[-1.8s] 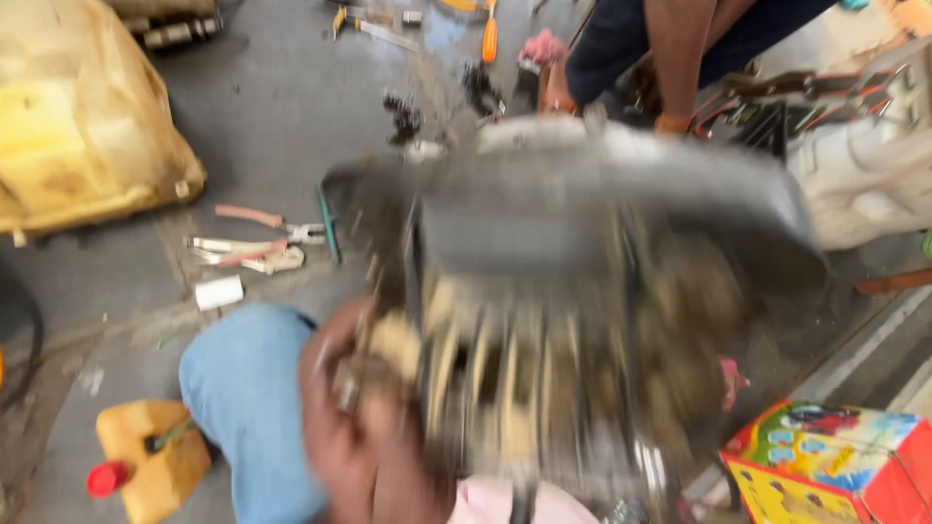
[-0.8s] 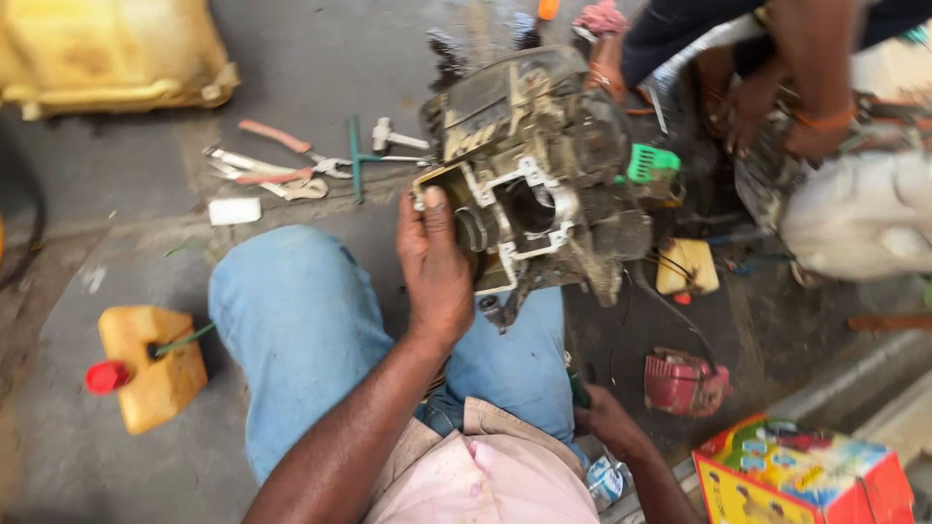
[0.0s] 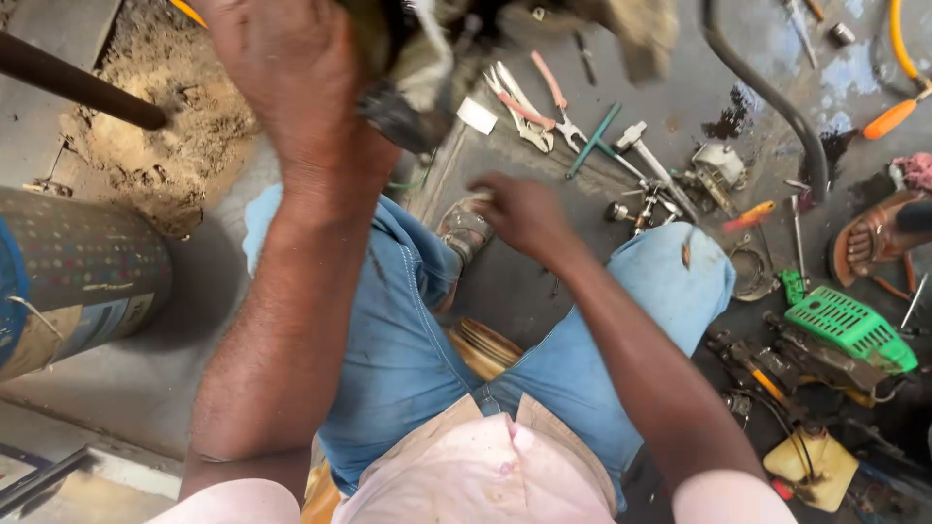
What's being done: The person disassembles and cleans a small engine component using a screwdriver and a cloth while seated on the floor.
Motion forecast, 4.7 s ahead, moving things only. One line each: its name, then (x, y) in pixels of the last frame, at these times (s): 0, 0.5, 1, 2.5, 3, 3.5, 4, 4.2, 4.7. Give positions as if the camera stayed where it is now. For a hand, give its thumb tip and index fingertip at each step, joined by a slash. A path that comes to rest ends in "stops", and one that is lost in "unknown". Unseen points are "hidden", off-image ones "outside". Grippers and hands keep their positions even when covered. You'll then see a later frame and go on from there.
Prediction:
small metal engine block: (481, 44) (301, 5) outside outside outside (486, 13) outside outside (620, 39)
small yellow plastic fuel tank with green hose: (454, 163) (386, 165) (450, 118) (594, 186) (583, 210) (577, 214) (576, 211) (576, 208) (566, 218)
red fuel tank cap: (442, 142) (376, 144) (472, 93) hidden (565, 209) (560, 214) (565, 204) stops
left hand: outside (166, 17)/outside outside outside outside (414, 1)/outside (445, 4)/outside (464, 6)/outside (579, 15)/outside
right hand: (488, 216)/(487, 195) (405, 174)/(407, 142) (470, 117)/(475, 97) (566, 188)/(575, 177) (553, 233)/(565, 207) (560, 233)/(556, 206) (558, 223)/(555, 194) (553, 262)/(559, 240) (621, 130)/(665, 64)

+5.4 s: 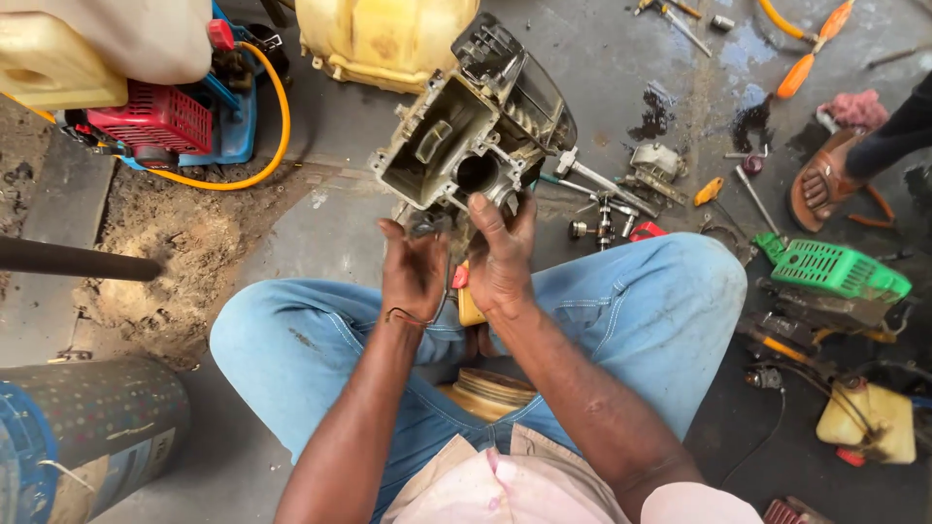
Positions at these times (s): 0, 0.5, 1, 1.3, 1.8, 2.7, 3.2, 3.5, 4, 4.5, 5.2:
small metal engine block: (473, 134) (477, 155) (461, 164) (474, 167) (472, 172) (481, 180) (476, 178) (474, 180) (474, 179) (472, 174) (391, 175)
left hand: (378, 222)/(422, 204) (438, 221)/(464, 204) (437, 225)/(461, 210) (441, 235)/(466, 215) (452, 236)/(479, 215) (455, 241)/(483, 220) (454, 241)/(488, 222) (463, 241)/(494, 225) (462, 242)/(494, 226) (470, 245)/(491, 228) (391, 231)/(402, 211)
right hand: (478, 203)/(501, 169) (476, 228)/(511, 203) (452, 240)/(485, 208) (463, 238)/(492, 210) (462, 242)/(493, 209) (464, 246)/(502, 214) (457, 254)/(501, 216) (460, 255)/(497, 220) (460, 250)/(500, 212) (467, 247)/(496, 217) (482, 314)/(509, 256)

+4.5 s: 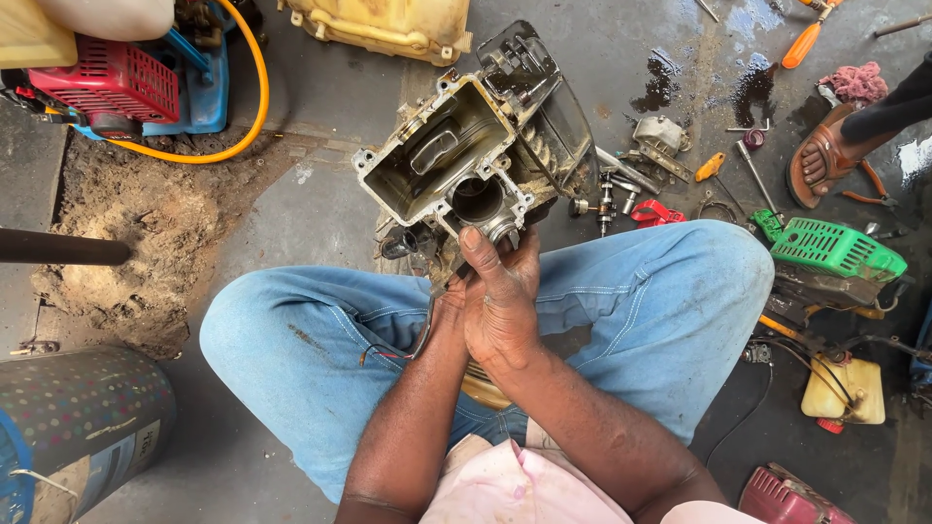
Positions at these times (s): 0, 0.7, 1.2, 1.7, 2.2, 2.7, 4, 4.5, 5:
small metal engine block: (472, 151) (378, 147) (362, 153) (361, 153) (370, 159) (379, 150) (460, 121) (461, 132) (458, 133)
small yellow plastic fuel tank with green hose: hidden (466, 264) (459, 263) (464, 275) (470, 264) (478, 247) (522, 6) (524, 25) (524, 25)
red fuel tank cap: hidden (453, 265) (449, 256) (446, 248) (497, 240) (505, 219) (389, 71) stops
left hand: (463, 226)/(486, 208) (378, 210)/(390, 188) (374, 211)/(383, 190) (373, 208)/(383, 188) (371, 210)/(383, 185) (348, 221)/(381, 184) (387, 169)/(435, 147) stops
right hand: (475, 240)/(501, 202) (474, 299)/(504, 238) (446, 271)/(444, 261) (464, 254)/(442, 240) (477, 282)/(516, 257) (474, 271)/(508, 240) (558, 89)/outside (565, 84)/(585, 12) (580, 72)/(581, 7)

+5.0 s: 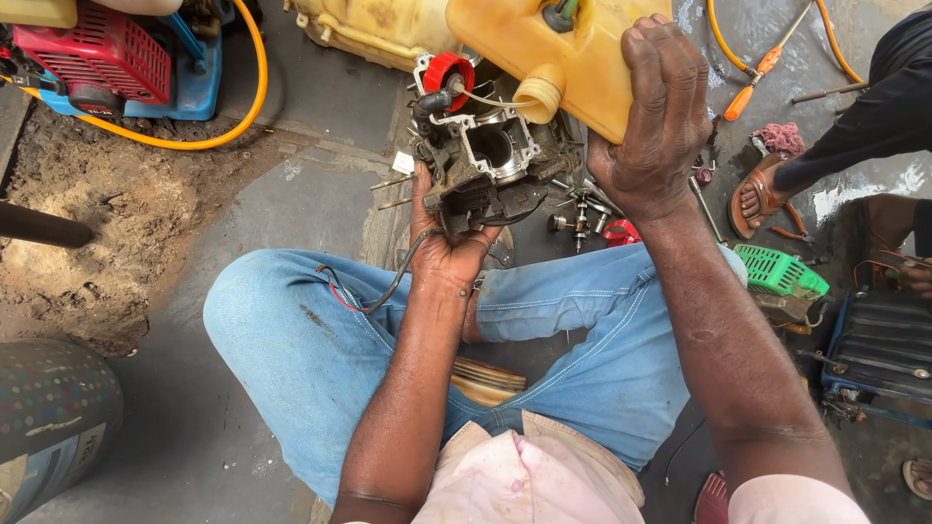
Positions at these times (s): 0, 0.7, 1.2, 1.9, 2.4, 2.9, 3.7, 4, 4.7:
small metal engine block: (484, 143) (477, 146) (481, 145) (475, 150) (412, 120) (366, 187) (398, 182) (401, 183) (406, 191)
small yellow plastic fuel tank with green hose: (565, 52) (550, 58) (552, 51) (570, 65) (564, 63) (550, 59) (592, 75) (587, 70) (579, 74)
red fuel tank cap: (449, 80) (442, 84) (446, 82) (423, 94) (494, 42) (501, 96) (516, 70) (506, 69) (507, 76)
left hand: (418, 169)/(453, 156) (417, 172)/(455, 163) (415, 173)/(453, 161) (403, 182)/(444, 170) (324, 160)/(356, 137) (257, 210)/(288, 191) (289, 198)/(321, 184) (287, 201)/(323, 183) (300, 201)/(335, 189)
right hand: (607, 96)/(629, 37) (594, 95)/(616, 38) (600, 102)/(617, 31) (583, 107)/(625, 32) (573, 106)/(631, 58) (558, 92)/(637, 22) (586, 108)/(658, 27) (580, 105)/(653, 24) (571, 108)/(642, 27)

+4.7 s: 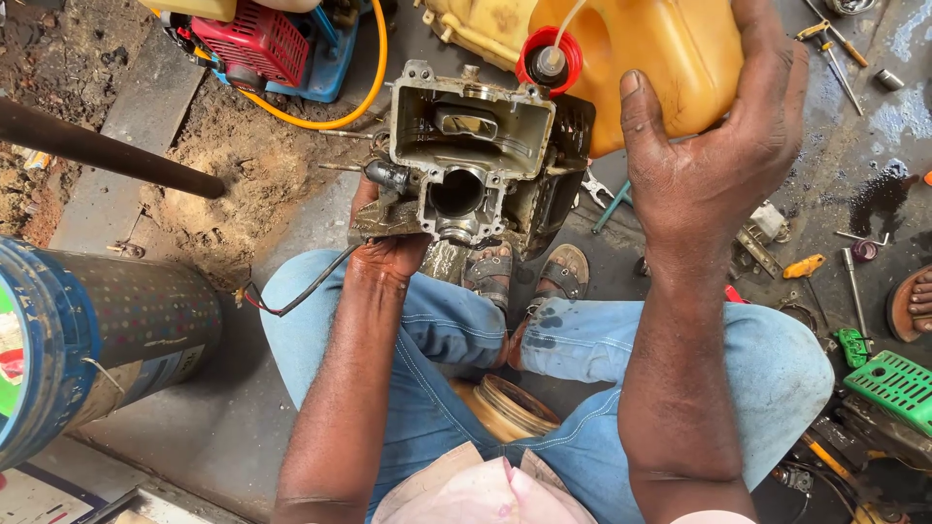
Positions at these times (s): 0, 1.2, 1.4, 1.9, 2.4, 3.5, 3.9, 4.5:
small metal engine block: (473, 160) (543, 181) (497, 169) (497, 149) (476, 151) (550, 155) (541, 167) (549, 165)
small yellow plastic fuel tank with green hose: (648, 65) (650, 92) (663, 89) (728, 145) (629, 220) (636, 254) (612, 253) (612, 253)
red fuel tank cap: (549, 60) (533, 79) (531, 81) (656, 123) (592, 223) (583, 251) stops
left hand: (375, 152)/(408, 146) (469, 194)/(504, 192) (440, 194)/(472, 183) (430, 164)/(457, 144) (430, 186)/(459, 171) (464, 190)/(501, 180) (482, 193)/(505, 183) (475, 165)/(504, 152)
right hand: (637, 103)/(728, 18) (698, 119)/(787, 48) (724, 110)/(826, 46) (745, 158)/(809, 123) (640, 255)/(676, 230) (641, 293)/(692, 250) (648, 222)/(700, 183) (603, 192)/(613, 147)

